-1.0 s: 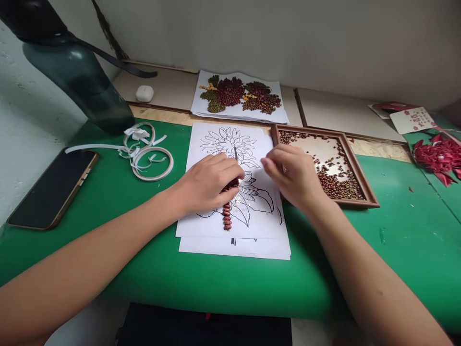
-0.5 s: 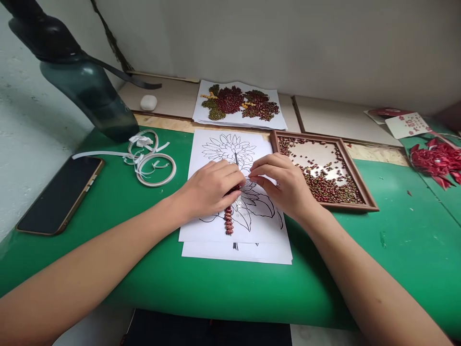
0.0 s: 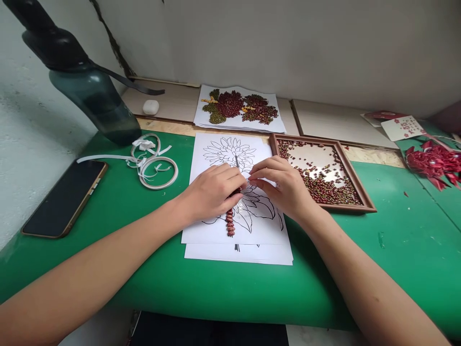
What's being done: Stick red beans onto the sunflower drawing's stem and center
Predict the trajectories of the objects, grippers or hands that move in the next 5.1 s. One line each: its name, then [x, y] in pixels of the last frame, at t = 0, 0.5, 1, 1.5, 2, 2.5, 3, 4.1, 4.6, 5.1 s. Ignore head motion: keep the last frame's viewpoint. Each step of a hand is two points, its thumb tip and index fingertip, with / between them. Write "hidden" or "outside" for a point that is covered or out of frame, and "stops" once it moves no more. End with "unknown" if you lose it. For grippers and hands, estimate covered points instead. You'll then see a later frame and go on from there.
left hand: [241, 193]/[242, 191] [242, 195]/[241, 192] [242, 194]/[241, 192] [242, 194]/[241, 192] [241, 192]/[240, 191] [243, 188]/[244, 187] [241, 186]/[242, 186] [229, 182]/[240, 181] stops
right hand: [251, 178]/[250, 184] [250, 181]/[253, 187] [249, 182]/[252, 187] [249, 182]/[251, 186] [248, 183]/[248, 187] [252, 181]/[249, 186] [248, 183]/[249, 182] [250, 183]/[243, 185] stops

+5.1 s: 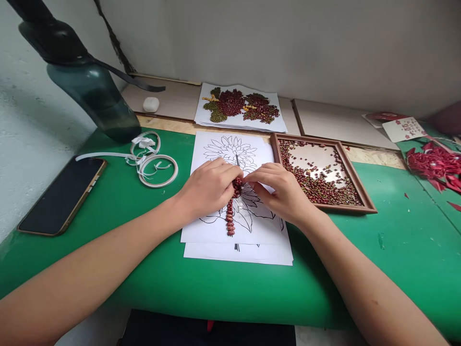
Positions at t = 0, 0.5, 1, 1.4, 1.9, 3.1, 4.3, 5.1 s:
smartphone with tan case: [63, 196] [69, 190] [73, 186] [50, 198] [125, 279] [51, 210] [55, 208] [55, 208]
left hand: [230, 181]/[240, 180] [230, 180]/[240, 179] [87, 189]/[58, 177] [84, 194]/[65, 191] [114, 301]/[111, 214] [50, 177]/[71, 178] [147, 207]/[157, 185] [215, 164]/[229, 159]
right hand: [255, 181]/[242, 185] [255, 184]/[239, 187] [263, 177]/[244, 180] [264, 174]/[248, 177] [267, 172]/[252, 175] [267, 171]/[254, 174] [301, 161]/[293, 161] [307, 156]/[297, 154]

